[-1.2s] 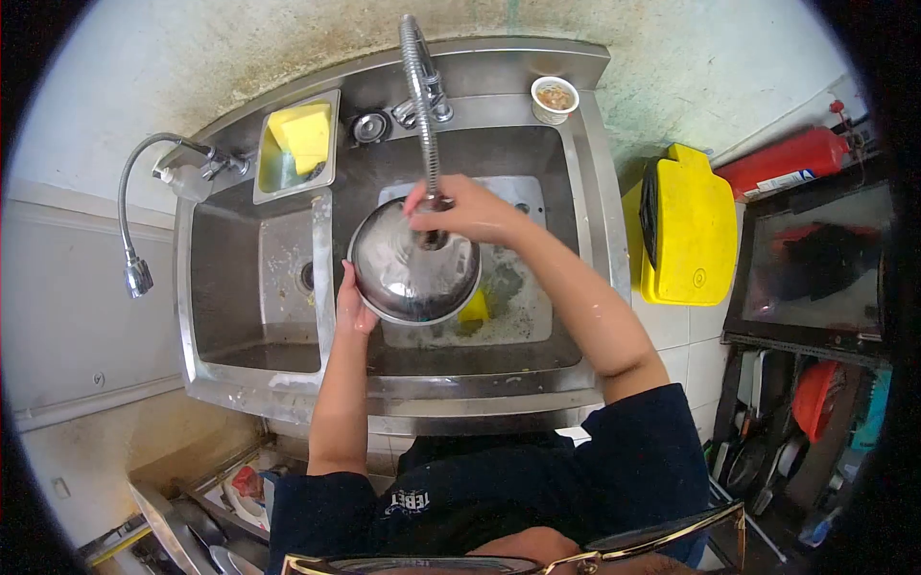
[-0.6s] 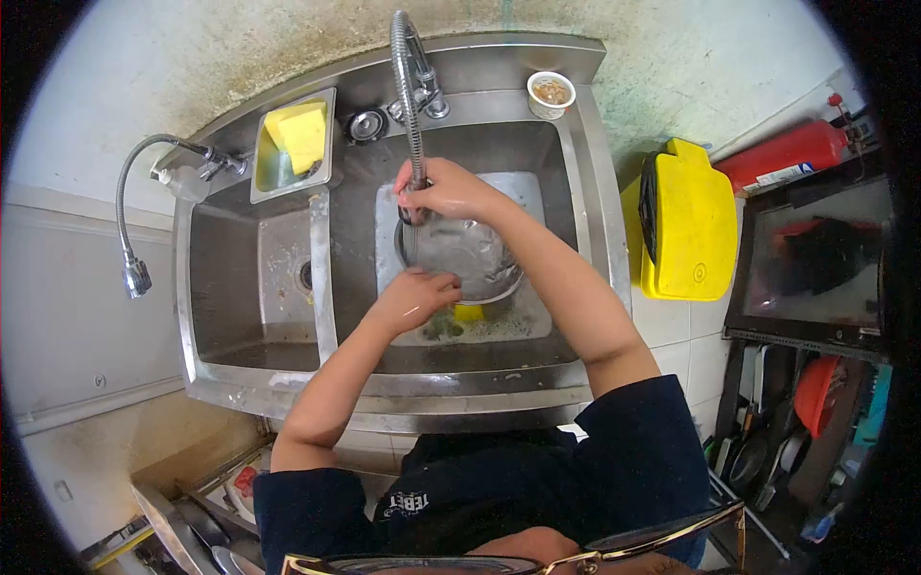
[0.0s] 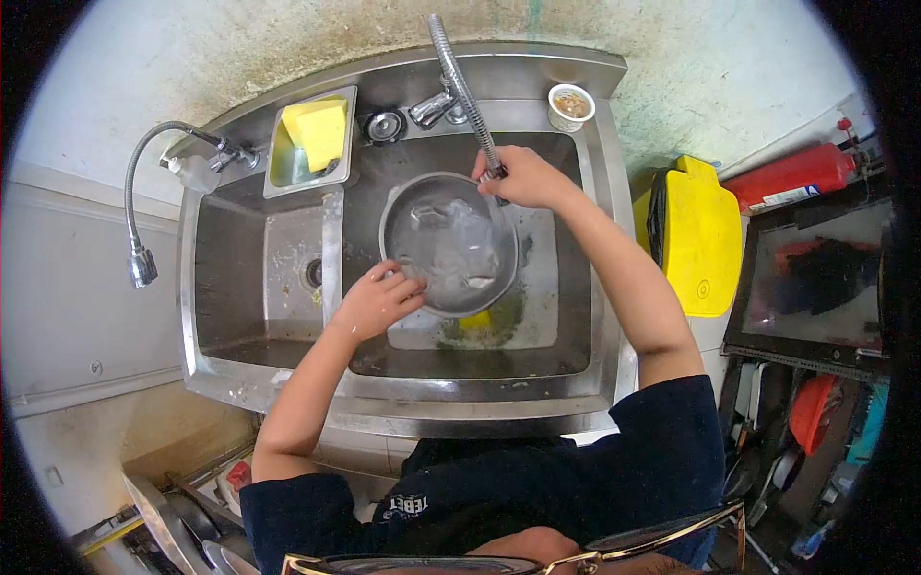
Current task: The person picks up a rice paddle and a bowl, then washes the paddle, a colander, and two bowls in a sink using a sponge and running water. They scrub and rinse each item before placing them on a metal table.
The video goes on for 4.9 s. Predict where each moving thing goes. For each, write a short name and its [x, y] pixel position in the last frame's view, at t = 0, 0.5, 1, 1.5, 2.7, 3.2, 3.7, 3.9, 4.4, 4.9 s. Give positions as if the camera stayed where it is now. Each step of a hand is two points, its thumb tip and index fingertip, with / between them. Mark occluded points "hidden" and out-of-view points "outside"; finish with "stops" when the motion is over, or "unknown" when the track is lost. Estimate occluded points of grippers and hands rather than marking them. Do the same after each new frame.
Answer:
stainless steel bowl: [449, 244] [459, 263] [447, 254] [454, 265] [243, 374] outside outside outside stops
flexible chrome spray faucet: [478, 126] [432, 154] [467, 127] [466, 145] [434, 165] stops
left hand: [407, 301]/[419, 295] [412, 310]/[423, 304] [405, 309]/[416, 304] [411, 314]/[423, 308] [208, 438]/[213, 421] outside outside outside outside outside
right hand: [483, 192]/[483, 178] [407, 217]/[406, 207] [463, 202]/[463, 189] [456, 207]/[456, 196] [437, 255]/[434, 251] [421, 278]/[422, 269] [444, 269]/[446, 260] [459, 264]/[464, 256] [472, 259]/[479, 250] [479, 270]/[486, 261]

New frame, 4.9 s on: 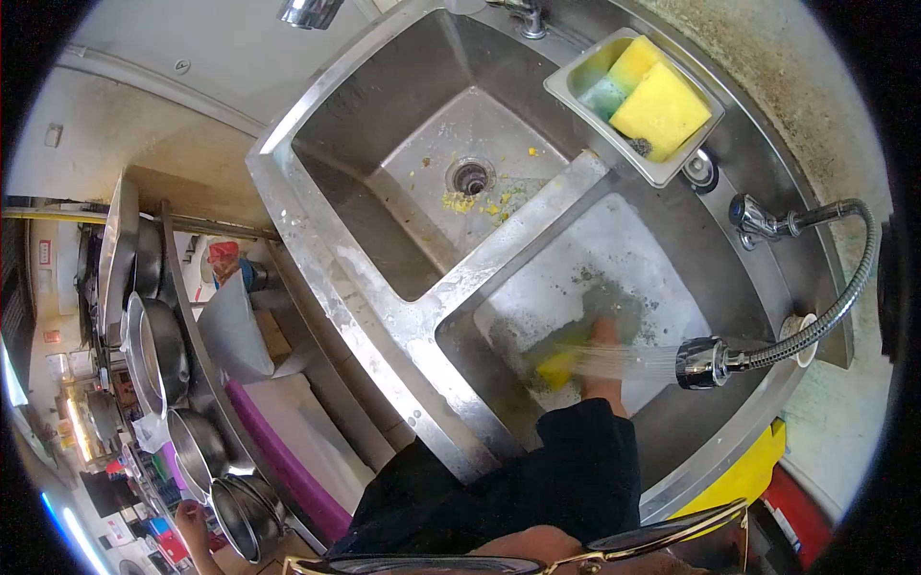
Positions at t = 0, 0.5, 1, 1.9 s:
yellow dish sponge: [557, 368] [557, 368] [576, 368] [618, 367]
left hand: [198, 504]/[194, 503] [197, 478]/[193, 474] [223, 440]/[219, 434] [262, 448]/[260, 444]
right hand: [594, 328]/[605, 326] [597, 300]/[609, 294] [525, 381]/[519, 374] [618, 383]/[618, 363]

